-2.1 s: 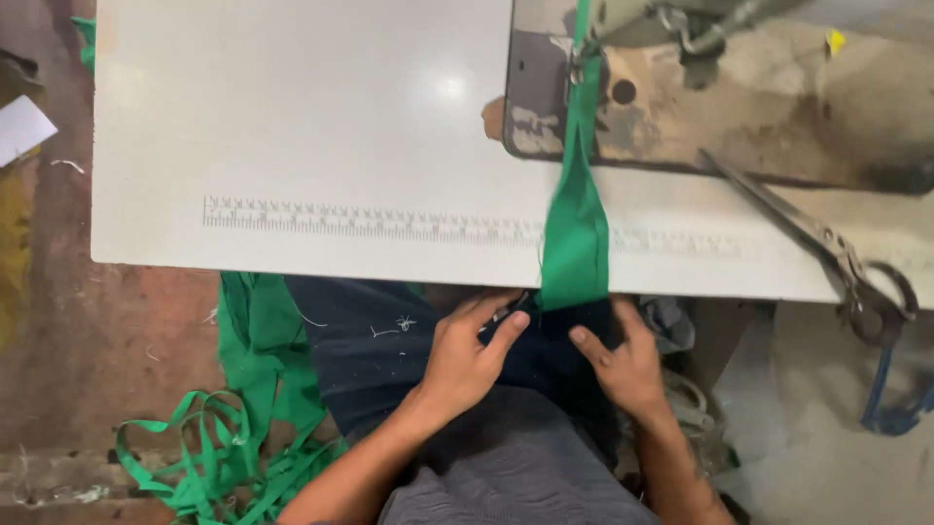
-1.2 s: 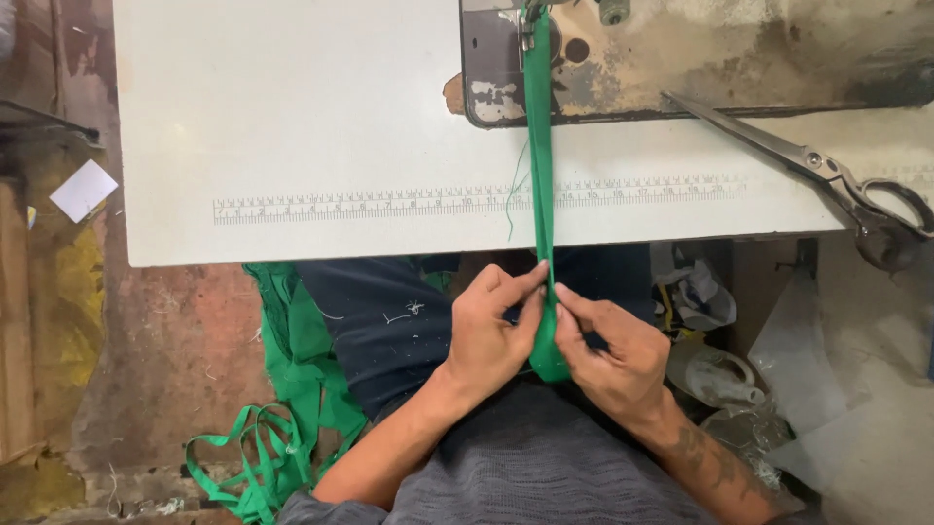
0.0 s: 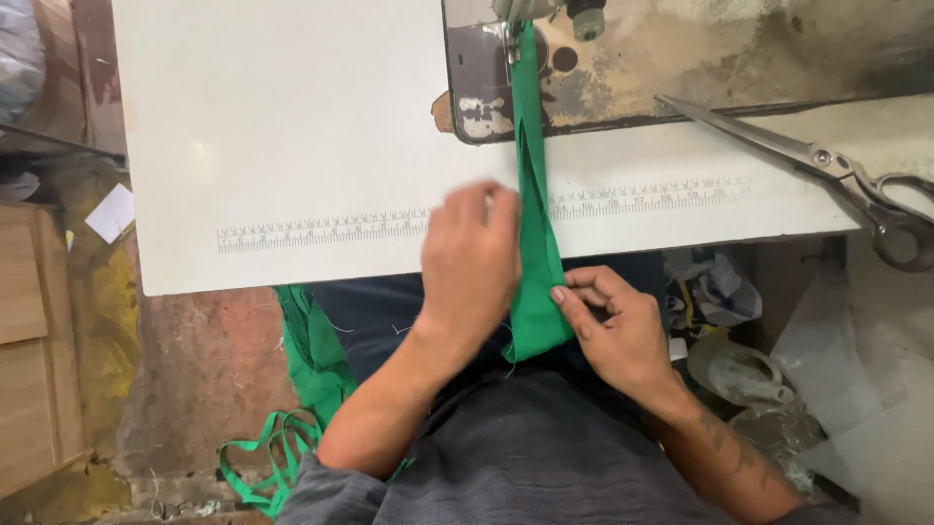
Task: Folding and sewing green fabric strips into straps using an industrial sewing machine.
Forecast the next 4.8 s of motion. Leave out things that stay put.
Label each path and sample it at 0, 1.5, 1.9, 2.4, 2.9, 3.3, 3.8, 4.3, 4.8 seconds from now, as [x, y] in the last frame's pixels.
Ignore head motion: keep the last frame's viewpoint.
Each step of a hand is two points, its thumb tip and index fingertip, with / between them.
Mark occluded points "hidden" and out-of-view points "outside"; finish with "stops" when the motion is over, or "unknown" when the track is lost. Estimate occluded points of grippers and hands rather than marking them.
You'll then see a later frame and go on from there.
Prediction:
green fabric strip: [534, 197] [526, 198] [523, 195] [525, 192] [522, 178] [523, 151] [518, 165] [530, 206] [534, 189]
left hand: [502, 210]/[506, 199] [511, 293]/[523, 274] [516, 294]/[523, 276] [524, 309]/[516, 303] [501, 239]/[524, 197] [495, 176]/[519, 145] [499, 246]/[498, 229] [517, 287]/[506, 267] [526, 292]/[535, 271]
right hand: [558, 294]/[559, 288] [567, 215]/[582, 186] [525, 147]/[513, 80] [526, 231]/[511, 172] [527, 220]/[512, 155] [527, 168]/[514, 108] [541, 246]/[559, 222] [551, 286]/[573, 280] [546, 294]/[554, 295]

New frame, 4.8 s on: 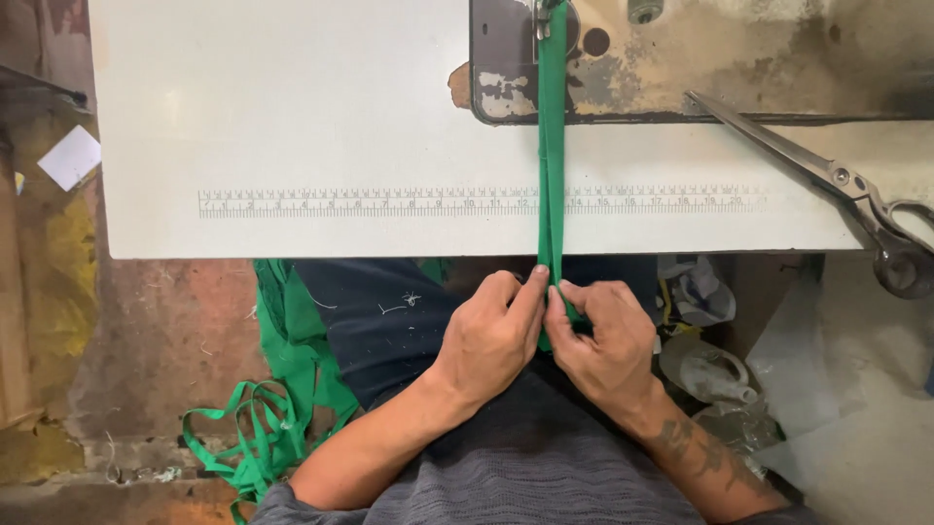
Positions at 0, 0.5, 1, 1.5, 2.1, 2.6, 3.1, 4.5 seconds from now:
green fabric strip: [552, 182] [553, 187] [551, 191] [553, 185] [550, 196] [552, 191] [549, 188] [544, 159]
left hand: [533, 290]/[545, 269] [542, 285]/[547, 261] [533, 259]/[548, 218] [534, 283]/[552, 227] [524, 284]/[545, 224] [526, 283]/[548, 221] [522, 235]/[547, 200] [520, 261]/[513, 269]
right hand: [552, 293]/[561, 295] [570, 291]/[576, 291] [568, 294]/[581, 285] [551, 303]/[555, 299] [538, 178]/[552, 83] [551, 197]/[542, 132] [549, 228]/[548, 165] [562, 236]/[588, 219]

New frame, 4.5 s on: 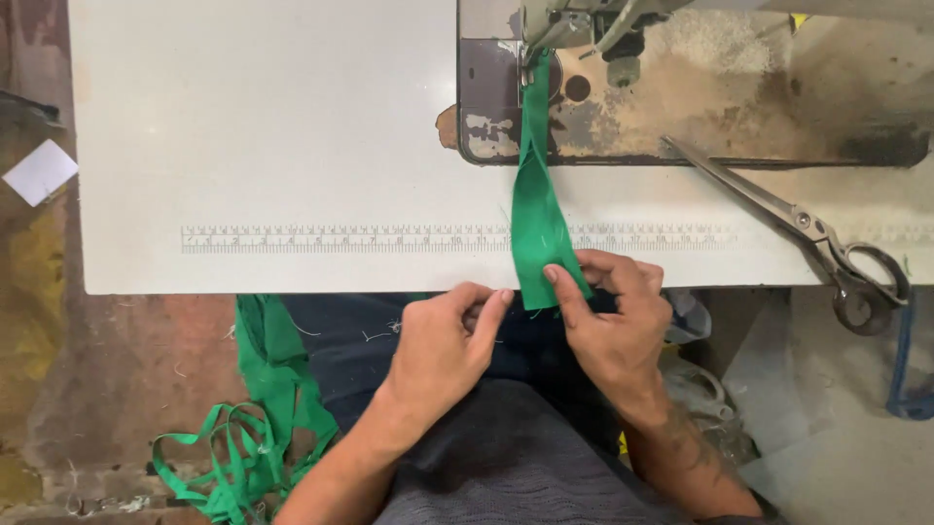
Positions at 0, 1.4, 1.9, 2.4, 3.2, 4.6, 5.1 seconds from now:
green fabric strip: [534, 197] [542, 192] [542, 195] [542, 185] [540, 185] [544, 136] [545, 140]
left hand: [510, 297]/[503, 303] [507, 264]/[522, 233] [521, 287]/[541, 249] [517, 294]/[539, 251] [501, 291]/[535, 249] [505, 232]/[525, 186] [515, 251]/[538, 204]
right hand: [551, 272]/[576, 256] [544, 292]/[558, 291] [546, 293]/[565, 298] [536, 299]/[544, 296] [536, 259]/[533, 187] [563, 200]/[580, 168] [539, 213]/[548, 211]

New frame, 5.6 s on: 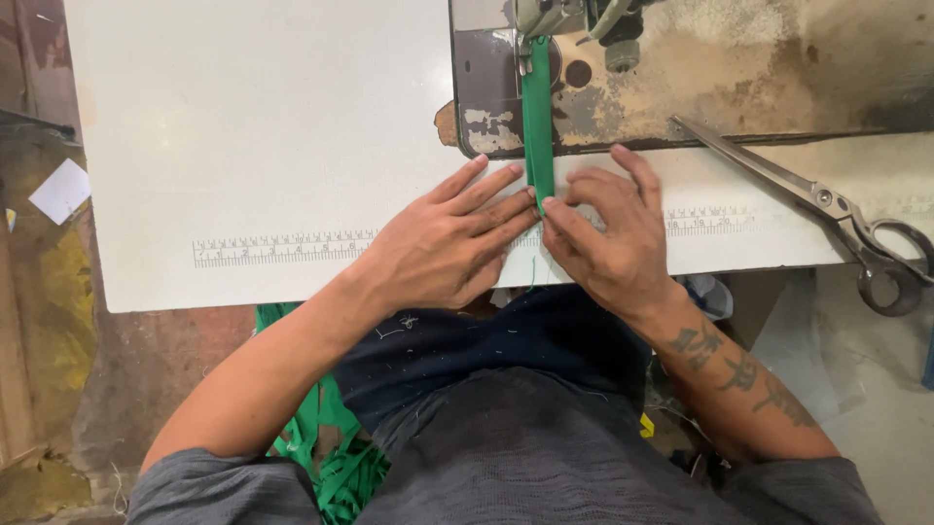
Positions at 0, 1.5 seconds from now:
right hand: [546, 214]/[551, 207] [526, 231]/[521, 191]

